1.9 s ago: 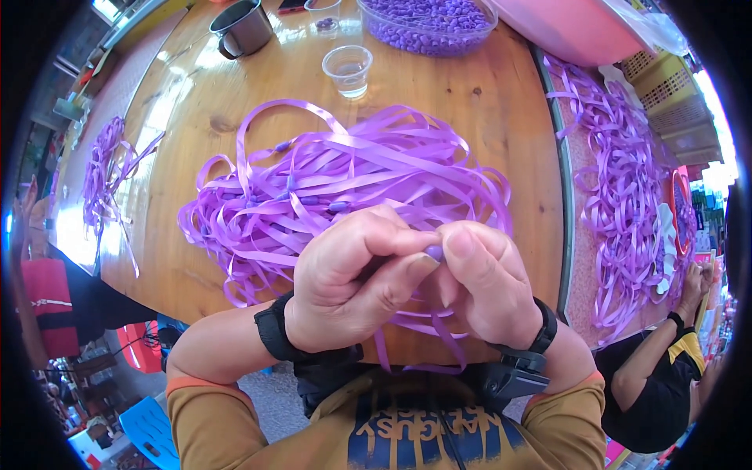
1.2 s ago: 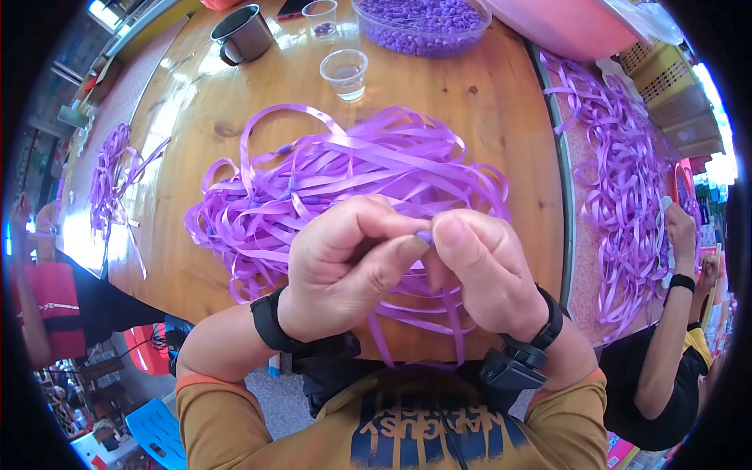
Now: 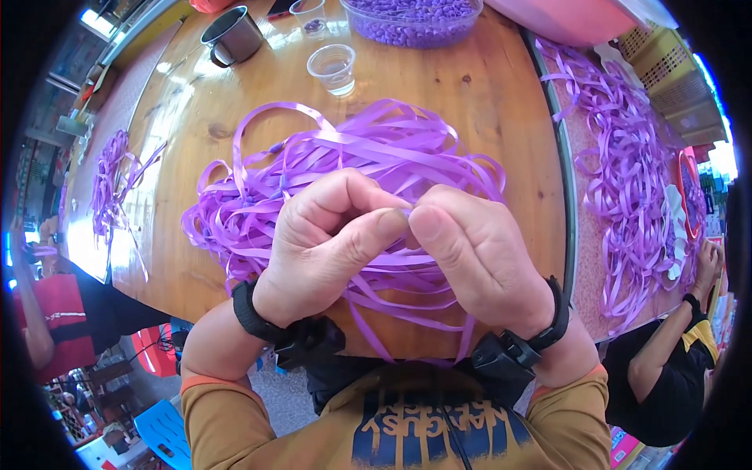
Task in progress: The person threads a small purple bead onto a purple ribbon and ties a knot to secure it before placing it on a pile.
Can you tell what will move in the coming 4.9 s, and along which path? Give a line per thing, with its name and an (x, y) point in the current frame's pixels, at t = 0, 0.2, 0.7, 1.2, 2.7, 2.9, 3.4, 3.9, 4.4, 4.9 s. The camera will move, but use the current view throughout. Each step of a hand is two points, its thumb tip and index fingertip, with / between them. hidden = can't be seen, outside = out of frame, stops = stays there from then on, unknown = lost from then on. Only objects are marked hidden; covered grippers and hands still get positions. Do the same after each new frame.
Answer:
small purple bead clasp: (407, 214) (408, 227) (412, 238) (410, 220) (415, 234) (417, 238) (413, 231) stops
purple satin ribbon: (421, 362) (422, 361) (416, 371) (419, 361) (405, 367) (407, 367) (407, 365) (412, 362) (414, 362) (410, 370)
left hand: (393, 223)/(397, 212) (402, 236)/(401, 220) (403, 247)/(401, 232) (393, 228)/(397, 220) (388, 224)/(392, 219) (382, 244)/(396, 229) (399, 245)/(401, 229) (393, 237)/(399, 227) (399, 245)/(400, 227) (406, 239)/(405, 223)
right hand: (422, 212)/(420, 238) (427, 220)/(428, 258) (437, 211)/(395, 260) (432, 208)/(427, 234) (452, 210)/(442, 278) (453, 212)/(441, 284) (436, 212)/(431, 272) (436, 208)/(432, 270) (434, 213)/(418, 259) (432, 207)/(406, 256)

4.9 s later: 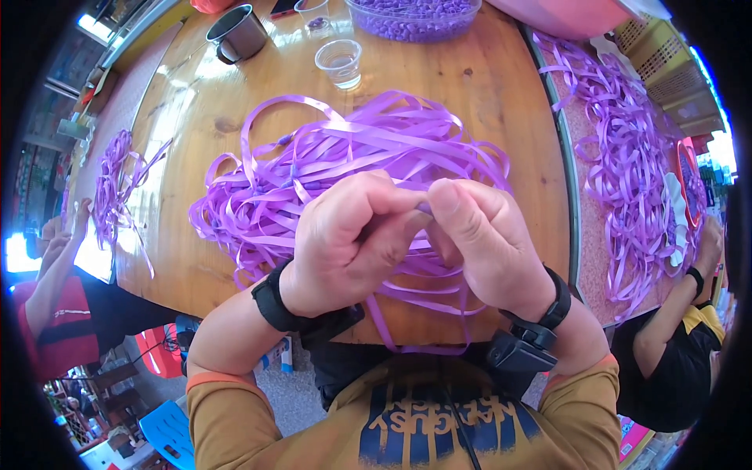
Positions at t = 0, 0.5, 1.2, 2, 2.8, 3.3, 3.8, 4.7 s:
small purple bead clasp: (424, 208) (425, 226) (427, 244) (426, 215) (426, 213) (426, 242) (430, 210) (425, 253)
left hand: (420, 220)/(419, 203) (415, 234)/(416, 213) (418, 246)/(421, 233) (420, 228)/(419, 213) (413, 226)/(414, 211) (418, 241)/(416, 238) (418, 224)/(421, 204) (414, 262)/(427, 236)
right hand: (445, 185)/(420, 235) (450, 191)/(432, 254) (449, 205)/(413, 257) (429, 204)/(448, 216) (433, 223)/(431, 227) (447, 222)/(399, 249) (457, 184)/(425, 245) (453, 229)/(419, 271)

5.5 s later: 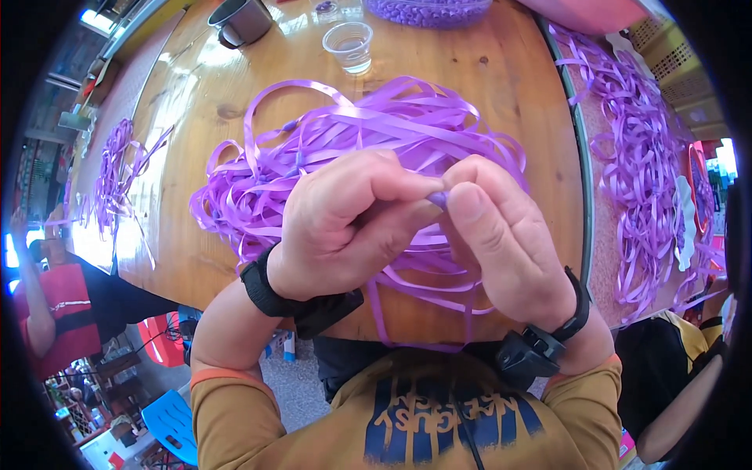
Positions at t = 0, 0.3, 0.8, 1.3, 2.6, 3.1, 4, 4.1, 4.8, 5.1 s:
small purple bead clasp: (437, 200) (438, 228) (443, 210) (441, 189) hidden (449, 212) (437, 194) (434, 196) (441, 191) (437, 175)
left hand: (425, 215)/(427, 192) (424, 232)/(432, 218) (415, 223)/(425, 204) (408, 207)/(429, 177) (431, 250)/(434, 243) (425, 219)/(434, 204) (422, 210)/(423, 187) (424, 214)/(425, 190) (423, 201)/(428, 184) (422, 188)/(424, 174)
right hand: (469, 183)/(439, 213) (453, 223)/(436, 232) (461, 176)/(423, 213) (476, 171)/(434, 193) (475, 215)/(447, 248) (475, 184)/(442, 212) (445, 207)/(436, 210) (455, 200)/(439, 213) (441, 212)/(440, 197) (443, 184)/(439, 183)

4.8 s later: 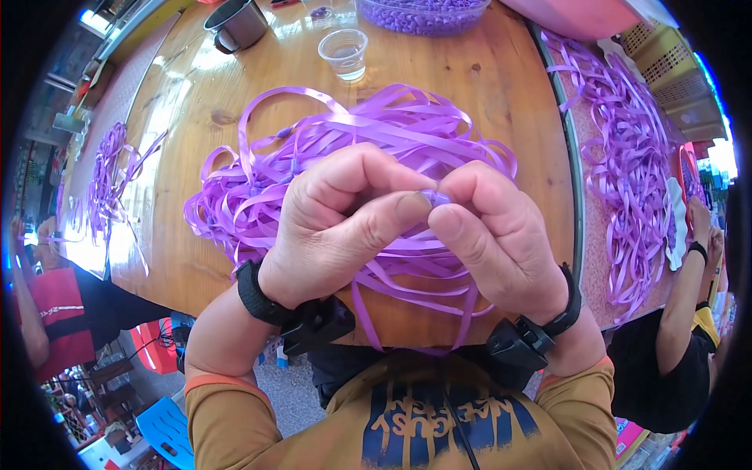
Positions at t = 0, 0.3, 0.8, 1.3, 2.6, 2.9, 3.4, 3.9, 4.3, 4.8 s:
small purple bead clasp: (436, 199) (432, 183) (449, 217) hidden hidden (451, 209) (444, 207) (444, 212) (448, 212) (458, 195)
purple satin ribbon: (418, 350) (414, 350) (422, 343) (381, 365) (388, 352) (390, 351) (386, 351) (389, 356) (382, 357) (389, 352)
left hand: (419, 209)/(424, 191) (417, 195)/(419, 181) (428, 228)/(435, 213) (426, 251)/(440, 242) (437, 228)/(444, 200) (423, 211)/(434, 195) (418, 209)/(427, 197) (419, 210)/(423, 197) (346, 153)/(435, 197) (392, 177)/(432, 181)
right hand: (436, 219)/(435, 205) (438, 192)/(433, 190) (463, 212)/(445, 227) (478, 200)/(443, 237) (470, 192)/(448, 223) (466, 198)/(439, 213) (453, 210)/(437, 214) (451, 221)/(444, 215) (461, 219)/(460, 217) (472, 203)/(468, 198)

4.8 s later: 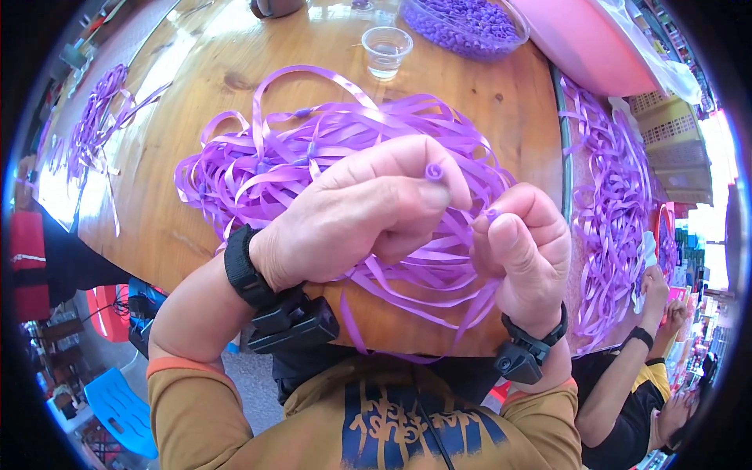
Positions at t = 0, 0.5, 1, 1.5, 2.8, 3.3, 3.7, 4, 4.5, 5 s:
small purple bead clasp: (491, 215) (503, 226) (492, 221) (499, 194) (471, 205) (463, 208) (462, 210) (461, 210) (462, 209) (469, 206)
left hand: (440, 185)/(468, 197) (461, 219)/(470, 213) (455, 227)/(464, 219) (454, 185)/(459, 181) (439, 204)/(447, 203) (441, 200)/(446, 202) (437, 204)/(442, 205) (439, 203)/(441, 205) (441, 193)/(444, 195) (441, 195)/(443, 197)
right hand: (503, 225)/(495, 219) (459, 248)/(480, 192) (460, 225)/(468, 200) (489, 210)/(491, 178) (479, 220)/(479, 207) (463, 224)/(468, 207) (460, 225)/(469, 206) (460, 227)/(470, 208) (465, 227)/(474, 207) (473, 223)/(479, 202)

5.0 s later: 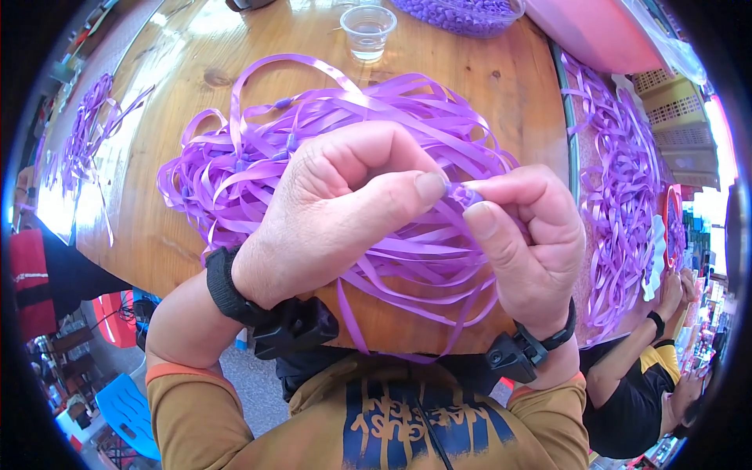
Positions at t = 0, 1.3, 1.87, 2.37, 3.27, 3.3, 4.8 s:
left hand: (430, 184)/(434, 187) (429, 191)/(436, 187) (425, 200)/(442, 190) (435, 199)/(450, 183) (438, 209)/(452, 195) (439, 209)/(452, 195) (440, 213)/(449, 201)
right hand: (469, 215)/(474, 190) (459, 218)/(466, 194) (471, 213)/(467, 194) (477, 208)/(473, 194) (488, 205)/(472, 202) (481, 205)/(470, 199) (491, 204)/(482, 209)

